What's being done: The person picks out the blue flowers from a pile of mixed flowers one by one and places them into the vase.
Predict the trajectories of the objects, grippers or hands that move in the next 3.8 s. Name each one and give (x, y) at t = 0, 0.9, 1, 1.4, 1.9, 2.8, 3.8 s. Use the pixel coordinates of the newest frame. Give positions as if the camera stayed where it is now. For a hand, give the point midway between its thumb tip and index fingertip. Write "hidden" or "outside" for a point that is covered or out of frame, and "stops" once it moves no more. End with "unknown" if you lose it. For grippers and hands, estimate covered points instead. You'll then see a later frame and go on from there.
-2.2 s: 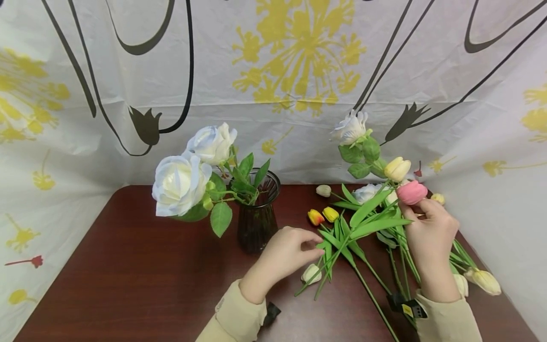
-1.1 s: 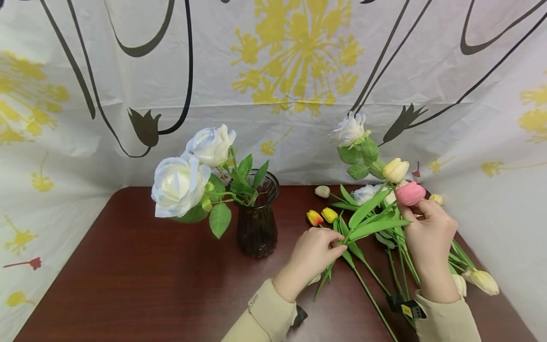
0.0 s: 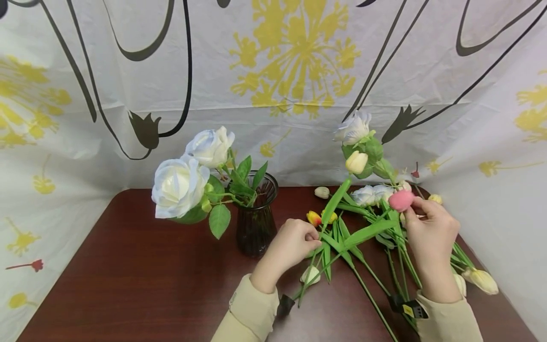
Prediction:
pale blue rose: (356, 131) (354, 132) (354, 132) (352, 132) (350, 134) (331, 134) (296, 144)
pink tulip: (401, 200) (364, 235) stops
pale yellow tulip: (356, 162) (328, 189) (328, 192) (331, 201) stops
left hand: (326, 243) (311, 251) (310, 253) (304, 258) (308, 253) (315, 221) (319, 215)
right hand: (412, 201) (408, 201) (408, 200) (408, 202) (403, 202) (383, 208) (340, 226)

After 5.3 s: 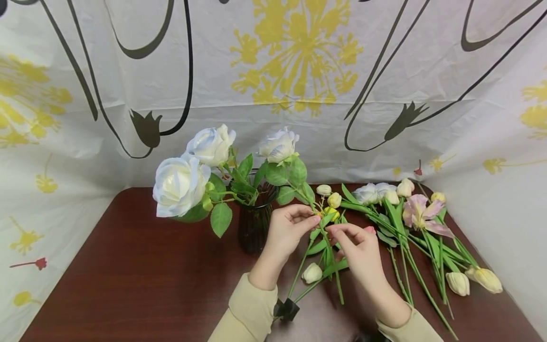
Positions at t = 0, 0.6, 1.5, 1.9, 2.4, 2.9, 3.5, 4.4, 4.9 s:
pale blue rose: (280, 148) (271, 144) (212, 137) (171, 138) (94, 141) (22, 163) (13, 165) (57, 158) (97, 152)
left hand: (324, 217) (323, 217) (298, 210) (273, 201) (233, 184) (188, 174) (175, 170) (205, 180) (221, 185)
right hand: (335, 229) (349, 219) (329, 224) (304, 217) (280, 215) (269, 220) stops

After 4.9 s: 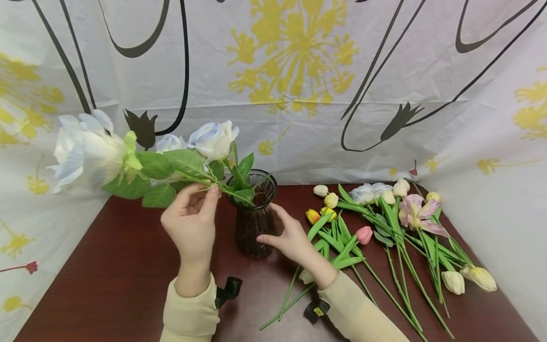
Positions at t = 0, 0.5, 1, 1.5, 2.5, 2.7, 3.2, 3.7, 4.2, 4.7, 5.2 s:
pale blue rose: (90, 152) (140, 148) (190, 158) (179, 168) (187, 190) stops
left hand: (219, 186) (235, 192) (245, 197) (248, 202) (230, 198) (235, 205) (236, 206) (247, 213) (251, 214) stops

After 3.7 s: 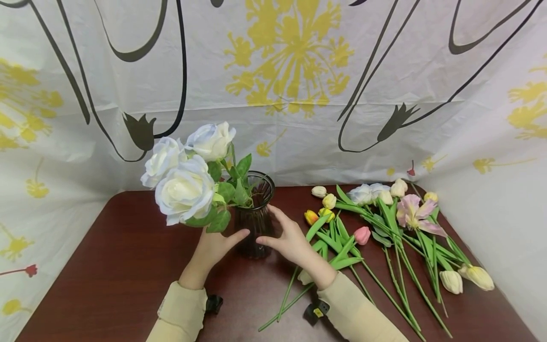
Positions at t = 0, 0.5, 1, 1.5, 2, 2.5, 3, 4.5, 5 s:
right hand: (267, 222) (267, 222) (267, 222) (268, 221) (271, 222) (297, 209) (329, 196) (376, 203) (377, 207)

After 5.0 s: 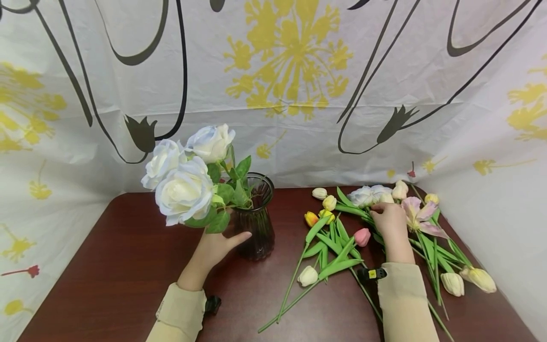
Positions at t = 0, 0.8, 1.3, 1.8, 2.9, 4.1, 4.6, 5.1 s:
pale blue rose: (379, 194) (382, 194) (382, 194) (382, 193) (375, 172) (413, 156) (450, 155) (471, 159)
right hand: (377, 209) (376, 213) (376, 216) (376, 212) (385, 190) (410, 178) (427, 177) (440, 174)

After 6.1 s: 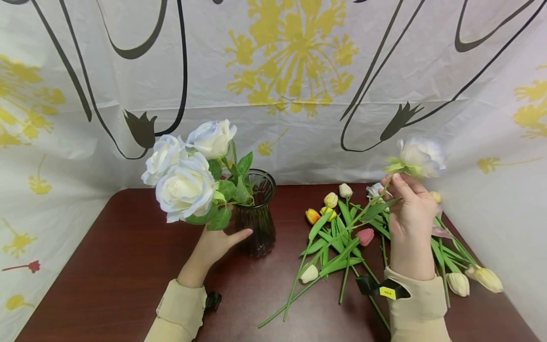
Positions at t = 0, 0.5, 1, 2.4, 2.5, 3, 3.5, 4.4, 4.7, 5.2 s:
pale blue rose: (421, 159) (391, 160) (382, 161) (350, 167) (347, 168) (334, 172) (328, 173) (333, 165) (334, 161) (320, 148)
left hand: (248, 212) (249, 212) (245, 229) (303, 257) (304, 259) (304, 265) (303, 266) (291, 247) (288, 242) (279, 233)
right hand: (399, 173) (373, 176) (366, 178) (338, 190) (336, 191) (326, 195) (322, 198) (326, 191) (301, 203) (279, 215)

